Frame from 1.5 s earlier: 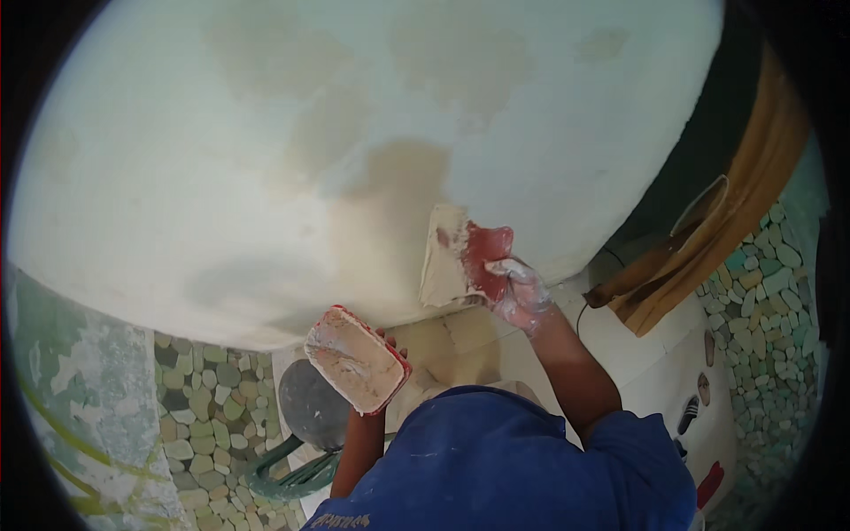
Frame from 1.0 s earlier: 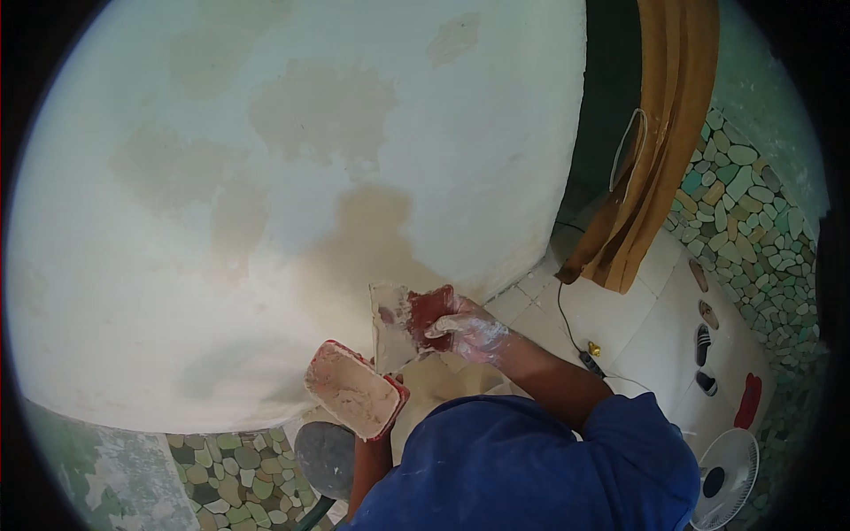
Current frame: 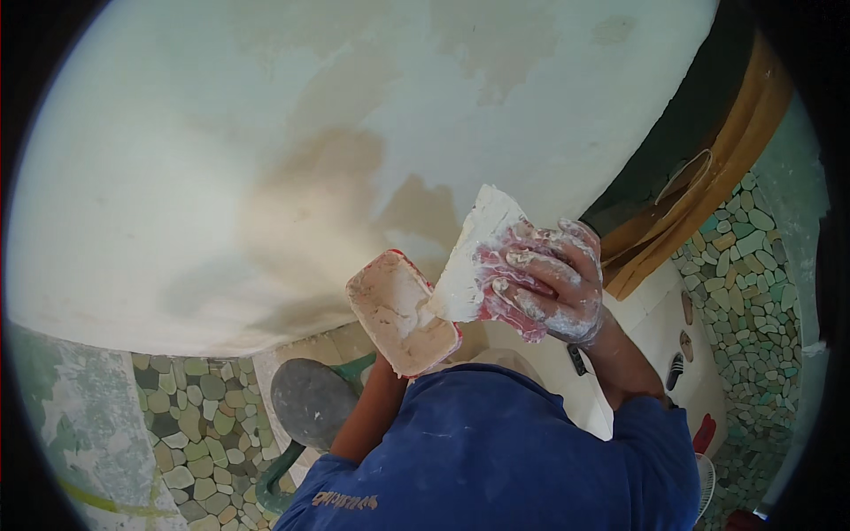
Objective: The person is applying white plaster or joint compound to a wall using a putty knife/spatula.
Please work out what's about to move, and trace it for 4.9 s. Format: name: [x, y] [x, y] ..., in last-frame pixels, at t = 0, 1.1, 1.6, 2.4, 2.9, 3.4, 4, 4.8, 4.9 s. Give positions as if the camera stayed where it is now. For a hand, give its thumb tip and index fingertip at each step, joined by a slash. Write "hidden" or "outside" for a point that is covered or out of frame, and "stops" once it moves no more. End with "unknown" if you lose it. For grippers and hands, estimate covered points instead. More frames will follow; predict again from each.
red putty scraper: [489, 263] [598, 197] [554, 196] [557, 185] [554, 178] [540, 199] [516, 192] [570, 182] [557, 172]
red tub of plaster: [401, 313] [439, 279] [453, 295] [455, 298] [444, 299] [464, 278] [447, 295] [439, 305] [437, 305]
left hand: [382, 306]/[411, 291] [420, 267]/[444, 243] [436, 283]/[457, 257] [441, 286]/[459, 262] [425, 287]/[452, 262] [443, 265]/[471, 244] [434, 282]/[454, 259] [419, 295]/[447, 269] [423, 294]/[445, 272]
right hand: [514, 304]/[507, 289] [602, 204]/[604, 198] [561, 202]/[558, 192] [563, 193]/[559, 187] [547, 190]/[553, 176] [543, 209]/[540, 198] [521, 202]/[519, 190] [560, 185]/[560, 180] [554, 179]/[555, 173]

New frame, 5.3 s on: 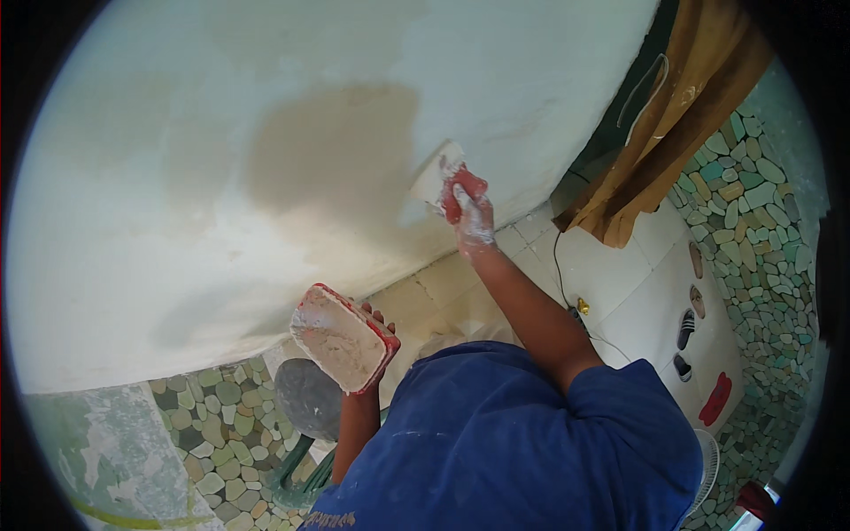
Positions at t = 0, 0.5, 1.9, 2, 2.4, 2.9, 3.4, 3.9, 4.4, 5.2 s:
red putty scraper: [448, 182] [481, 193] [504, 161] [496, 149] [436, 167] [445, 157] [446, 150] [385, 236] [329, 320] [325, 354]
red tub of plaster: [344, 337] [337, 346] [326, 346] [325, 348] [323, 350] [326, 351] [330, 350] [356, 292] [350, 301] [353, 306]
left hand: [326, 333]/[347, 306] [324, 341]/[343, 317] [313, 340]/[332, 318] [314, 342]/[332, 320] [311, 342]/[329, 320] [314, 344]/[334, 323] [316, 344]/[332, 323] [300, 301]/[322, 265] [294, 321]/[315, 274] [293, 336]/[304, 295]
right hand: [451, 189]/[452, 175] [485, 193]/[490, 186] [499, 168]/[504, 159] [494, 159]/[498, 150] [443, 180]/[447, 164] [448, 169]/[452, 156] [445, 163]/[450, 151] [401, 236]/[390, 225] [354, 317]/[333, 305] [351, 350]/[329, 336]

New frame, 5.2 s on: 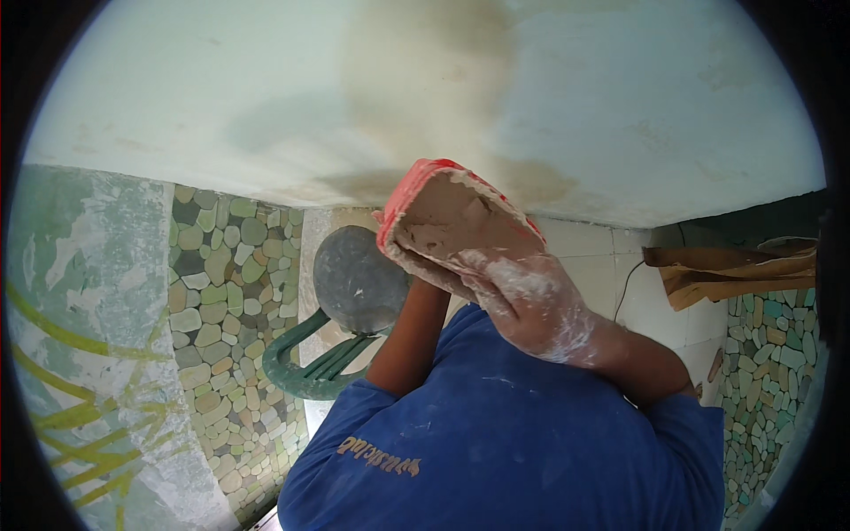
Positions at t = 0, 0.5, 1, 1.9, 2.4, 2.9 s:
red putty scraper: [452, 269] [429, 262] [432, 252] [477, 234] [556, 216] [648, 259]
red tub of plaster: [458, 223] [446, 216] [450, 212] [484, 213] [505, 215] [607, 243]
right hand: [484, 279]/[468, 252] [467, 282]/[444, 254] [467, 276]/[440, 250] [496, 252]/[492, 220] [562, 228]/[578, 200] [649, 270]/[667, 260]

